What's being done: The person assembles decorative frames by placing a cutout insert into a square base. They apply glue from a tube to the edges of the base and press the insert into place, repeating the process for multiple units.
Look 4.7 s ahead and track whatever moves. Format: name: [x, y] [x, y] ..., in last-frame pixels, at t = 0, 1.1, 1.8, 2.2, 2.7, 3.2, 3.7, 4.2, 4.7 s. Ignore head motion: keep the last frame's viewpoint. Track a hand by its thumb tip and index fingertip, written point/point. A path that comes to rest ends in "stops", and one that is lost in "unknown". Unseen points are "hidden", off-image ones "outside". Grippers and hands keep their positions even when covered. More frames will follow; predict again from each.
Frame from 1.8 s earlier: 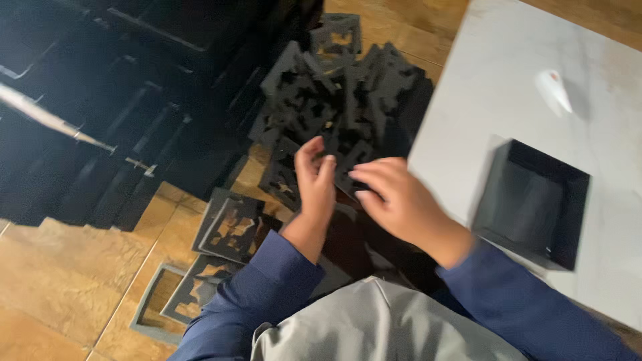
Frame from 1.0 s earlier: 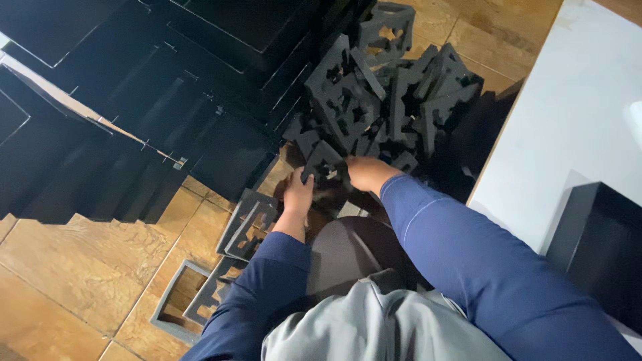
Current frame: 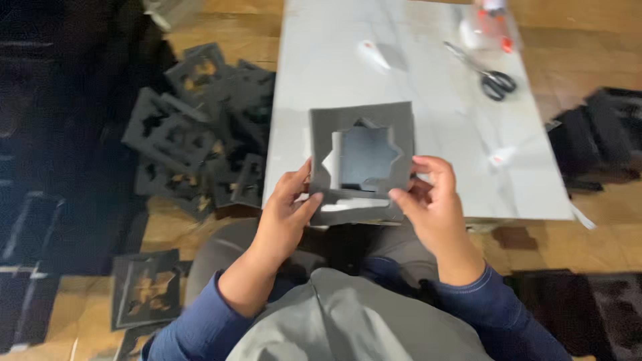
gray foam insert with star cutout: [361, 162] [383, 151] [384, 150] [382, 151] [382, 151] [381, 151] [379, 153] [374, 156] [373, 154]
black square box base: [365, 163] [365, 163] [380, 151] [379, 152] [378, 152] [378, 152] [375, 154] stops
left hand: [315, 198]/[307, 163] [359, 162]/[347, 143] [361, 196]/[364, 187] [354, 189]/[359, 187] [363, 198]/[352, 190] [366, 196]/[352, 184] [376, 167]/[355, 147] [376, 150]/[357, 134] [373, 148]/[358, 123]
right hand: [391, 193]/[416, 159] [415, 167]/[414, 154] [417, 193]/[415, 181] [419, 187]/[412, 186] [406, 197]/[411, 195] [408, 193]/[412, 190] [391, 159]/[398, 147] [380, 147]/[382, 127] [380, 147]/[382, 126]

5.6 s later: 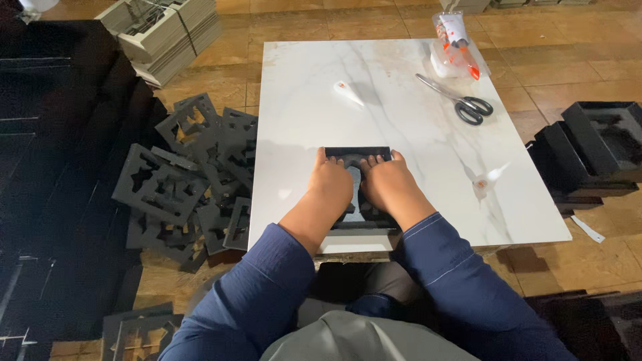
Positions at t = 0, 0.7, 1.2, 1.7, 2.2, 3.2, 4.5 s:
left hand: [342, 189]/[341, 179] [341, 190]/[344, 178] [342, 185]/[344, 175] [340, 187]/[343, 175] [346, 187]/[342, 168] [353, 182]/[349, 165] [354, 182]/[344, 167]
right hand: [362, 182]/[361, 163] [366, 180]/[363, 163] [364, 182]/[364, 163] [364, 181]/[364, 163] [366, 181]/[364, 163] [366, 181]/[361, 171] [378, 178]/[369, 167]

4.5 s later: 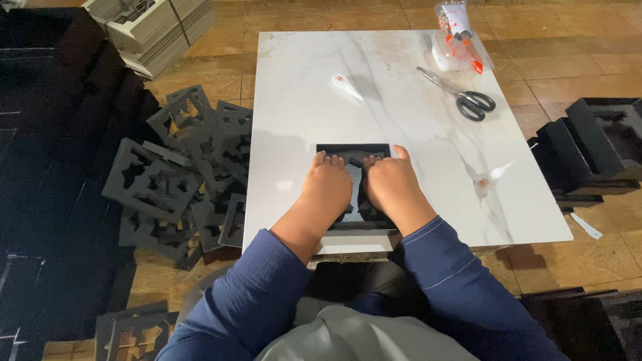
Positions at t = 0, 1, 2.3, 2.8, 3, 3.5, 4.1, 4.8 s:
left hand: [351, 180]/[341, 164] [335, 175]/[332, 158] [345, 204]/[329, 192] [344, 202]/[329, 192] [340, 201]/[329, 186] [360, 231]/[329, 207] [355, 250]/[337, 218] [347, 237]/[335, 213]
right hand: [376, 175]/[367, 164] [372, 173]/[370, 157] [371, 200]/[378, 183] [369, 198]/[376, 183] [377, 196]/[379, 181] [367, 223]/[382, 208] [371, 246]/[382, 220] [373, 239]/[379, 213]

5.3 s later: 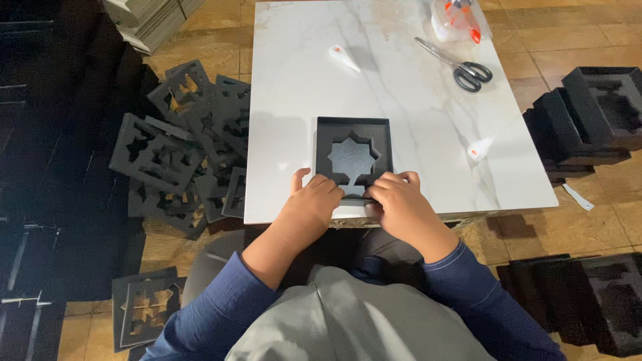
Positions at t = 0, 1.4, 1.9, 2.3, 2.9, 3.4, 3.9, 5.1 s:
gray foam insert with star cutout: [353, 162] [351, 171] [324, 171] [339, 187] stops
black square box base: [353, 160] [354, 170] [324, 170] [339, 185] stops
left hand: [337, 201]/[335, 197] [320, 141]/[309, 139] [287, 184]/[279, 161] [322, 193]/[316, 182] [329, 184]/[319, 160] [330, 181]/[313, 159] [332, 179]/[323, 148] [338, 179]/[325, 150]
right hand: [371, 203]/[370, 200] [359, 227]/[374, 229] [362, 183]/[371, 168] [362, 183]/[367, 175] [348, 177]/[352, 156] [349, 178]/[358, 157] [345, 176]/[349, 149] [345, 172]/[350, 155]

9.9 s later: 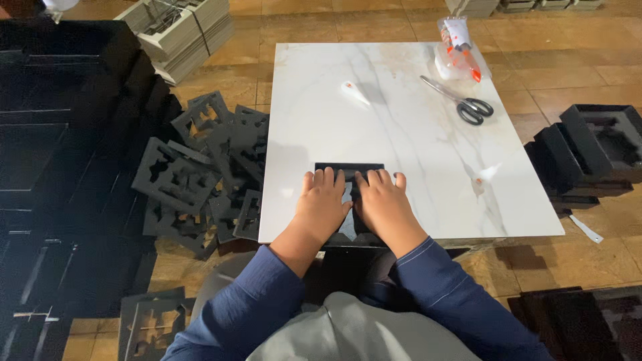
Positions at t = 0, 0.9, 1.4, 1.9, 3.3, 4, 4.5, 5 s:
left hand: [351, 202]/[339, 174] [352, 203]/[337, 177] [351, 203]/[337, 175] [340, 186]/[328, 160] [324, 166]/[331, 159] [334, 172]/[331, 165] stops
right hand: [361, 200]/[360, 177] [361, 198]/[357, 180] [363, 198]/[359, 182] [374, 182]/[369, 169] [369, 180]/[373, 182] [365, 177]/[363, 166] stops

